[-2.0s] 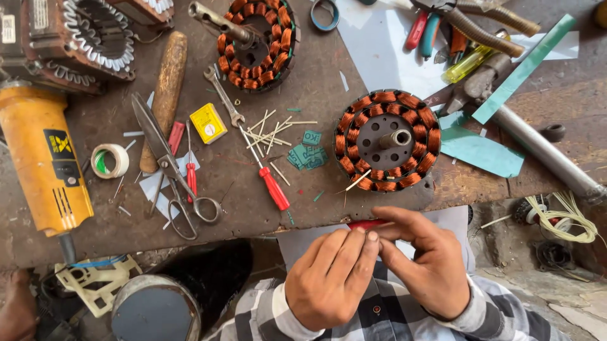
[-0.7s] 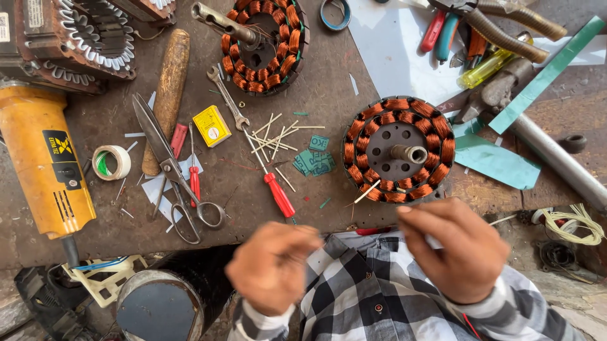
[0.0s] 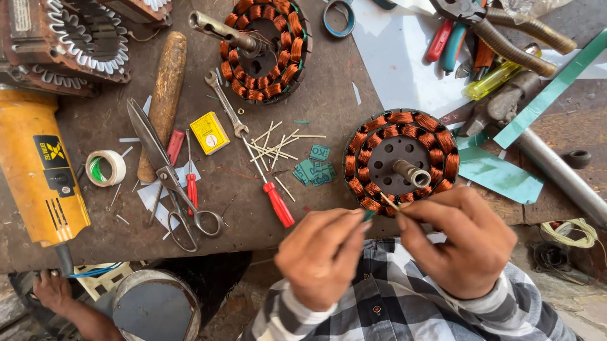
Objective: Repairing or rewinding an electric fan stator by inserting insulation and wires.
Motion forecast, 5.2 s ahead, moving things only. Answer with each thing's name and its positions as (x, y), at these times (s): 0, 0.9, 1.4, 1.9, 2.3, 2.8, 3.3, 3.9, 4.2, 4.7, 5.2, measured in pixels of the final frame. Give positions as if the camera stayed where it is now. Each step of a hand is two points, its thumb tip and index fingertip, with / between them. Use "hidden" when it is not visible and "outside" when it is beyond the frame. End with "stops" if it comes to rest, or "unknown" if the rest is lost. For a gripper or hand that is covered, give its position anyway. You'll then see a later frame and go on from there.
copper-wound fan stator with shaft: (401, 163) (401, 163) (401, 164) (402, 165) (403, 167) (400, 173) (397, 173) stops
thin cream insulation sleeve: (390, 202) (381, 213) (366, 209) (376, 208) hidden hidden hidden hidden hidden hidden hidden
small green insulation paper piece: (368, 215) (382, 196) (377, 195) (381, 196) hidden hidden hidden hidden hidden hidden hidden
left hand: (362, 223)/(356, 209) (383, 203)/(374, 195) (378, 200)/(368, 194) (381, 203)/(375, 193) (382, 204)/(379, 197) (380, 207)/(375, 195) (382, 214)/(377, 196) (376, 213)/(376, 195) (373, 214)/(374, 196) (370, 215)/(370, 198) (371, 211)/(368, 197)
right hand: (398, 214)/(408, 204) (400, 227)/(421, 215) (380, 209)/(394, 192) (380, 217)/(391, 193) (385, 211)/(399, 195) (375, 219)/(381, 200) (376, 215)/(388, 200) (376, 216)/(387, 199) (375, 217)/(385, 200) stops

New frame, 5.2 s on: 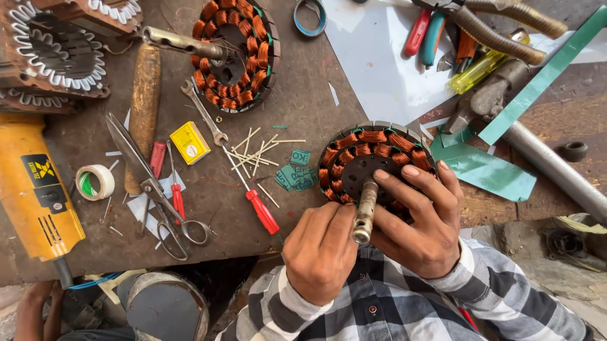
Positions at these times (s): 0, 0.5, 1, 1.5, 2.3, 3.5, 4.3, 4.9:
left hand: (355, 215)/(349, 202) (351, 218)/(349, 202) (338, 211)/(309, 165) (345, 206)/(326, 168) (350, 202)/(330, 166) (349, 201)/(328, 167) (349, 270)/(351, 271) (263, 154)/(258, 148)
right hand: (361, 220)/(368, 206) (360, 221)/(365, 209) (361, 222)/(374, 201) (367, 223)/(363, 202) (364, 217)/(368, 199) (364, 216)/(369, 198) (393, 258)/(390, 258) (378, 322)/(384, 340)

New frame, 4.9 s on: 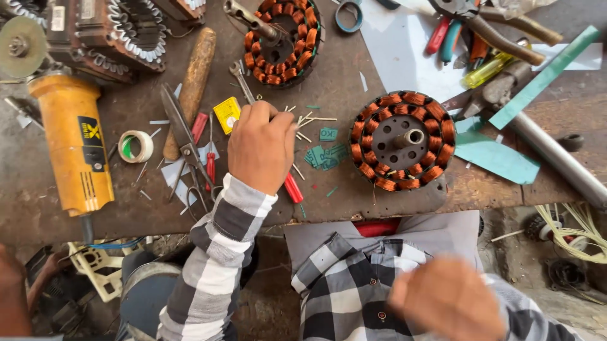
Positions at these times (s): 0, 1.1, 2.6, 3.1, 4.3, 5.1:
thin cream insulation sleeve: hidden hidden (334, 265) (339, 268) (381, 194) (381, 194)
left hand: (296, 127)/(291, 121) (308, 128)/(312, 122) (343, 271)/(326, 262) (350, 280)/(331, 270) (298, 177)/(300, 159) (303, 172)/(302, 166)
right hand: (395, 288)/(404, 297) (419, 232)/(426, 226) (365, 225)/(358, 209) (359, 228)/(356, 211) (428, 219)/(444, 207) (404, 227)/(398, 211)

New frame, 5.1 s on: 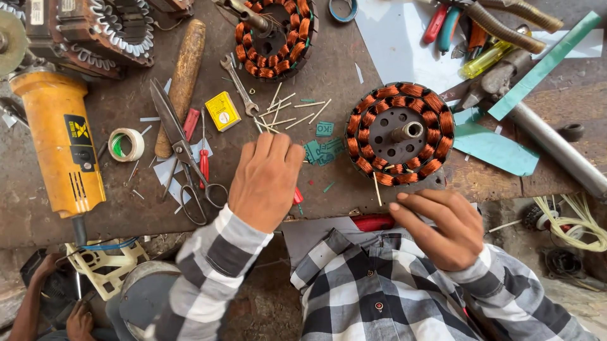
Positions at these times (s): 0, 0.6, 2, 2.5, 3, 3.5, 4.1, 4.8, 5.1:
large metal scissors: (182, 152) (182, 152) (182, 152) (182, 152) (182, 152) (182, 152) (182, 152) (219, 260) (351, 260)
thin cream insulation sleeve: hidden hidden (364, 259) (377, 216) (401, 186) (367, 182) stops
small green insulation paper piece: hidden hidden hidden hidden hidden hidden (346, 234) (372, 218) (384, 209)
left hand: (297, 165)/(296, 159) (344, 217)/(341, 206) (377, 273)/(357, 264) (379, 242)/(371, 229) (394, 211)/(411, 194) (308, 159)/(302, 137) (323, 234)/(320, 221) (242, 250)/(236, 234) (366, 288)/(338, 245)
right hand: (400, 218)/(394, 203) (405, 239)/(407, 230) (383, 236)/(372, 218) (394, 238)/(391, 213) (398, 254)/(417, 248) (392, 188)/(445, 133) (360, 238)/(356, 226) (382, 224)/(378, 209) (392, 216)/(394, 199)

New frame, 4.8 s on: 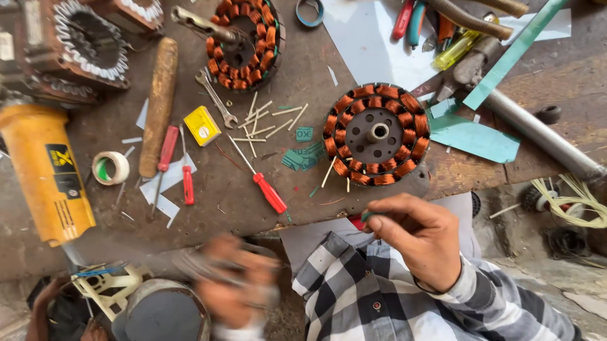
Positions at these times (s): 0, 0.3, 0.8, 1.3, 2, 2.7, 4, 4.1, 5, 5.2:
large metal scissors: (216, 269) (348, 260) (360, 253) (214, 206) (173, 160) stops
thin cream insulation sleeve: (348, 185) (348, 185) (348, 185) (348, 185) (348, 185) (348, 185) (341, 173) (338, 174) (335, 179) (334, 179)
small green insulation paper piece: (366, 217) (378, 207) (375, 205) (374, 225) hidden hidden (342, 175) stops
left hand: (240, 256)/(235, 241) (368, 286)/(336, 245) (368, 281)/(349, 247) (265, 229)/(206, 212) (364, 254)/(366, 232) (353, 238)/(344, 223) (343, 182)/(328, 173) (344, 182)/(330, 173) (344, 177)/(334, 172) (345, 178)/(335, 172)
right hand: (376, 222)/(372, 208) (386, 213)/(387, 196) (385, 214)/(383, 197) (386, 235)/(378, 226) (375, 241)/(376, 206) (384, 190)/(417, 147) (357, 187)/(363, 175) (354, 192)/(362, 181) (356, 190)/(386, 135) (357, 187)/(384, 140)

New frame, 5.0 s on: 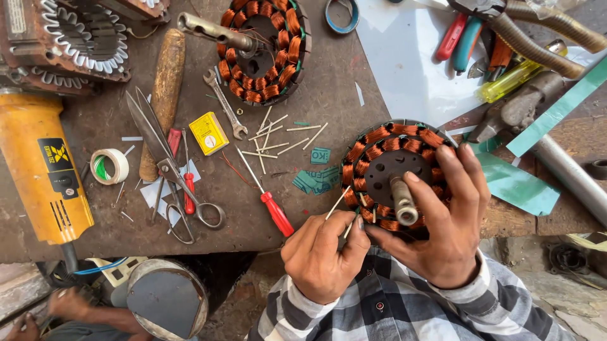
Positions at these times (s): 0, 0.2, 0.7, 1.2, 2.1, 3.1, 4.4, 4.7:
thin cream insulation sleeve: (338, 203) (338, 203) (338, 203) (338, 203) (338, 203) (338, 203) (338, 203) (374, 231)
thin cream insulation sleeve: (349, 228) (346, 225) (348, 223) (359, 218) hidden hidden hidden hidden
left hand: (358, 215)/(347, 210) (358, 214)/(348, 208) (354, 218)/(344, 206) (352, 225)/(348, 213) (312, 206)/(303, 186) (327, 246)/(325, 234) (359, 273)/(354, 262) (352, 265)/(344, 255)
right hand: (368, 224)/(411, 175) (369, 220)/(408, 179) (373, 219)/(403, 184) (372, 224)/(411, 167) (385, 231)/(418, 170) (389, 272)/(383, 262) (396, 230)/(411, 223) (376, 250)/(396, 240)

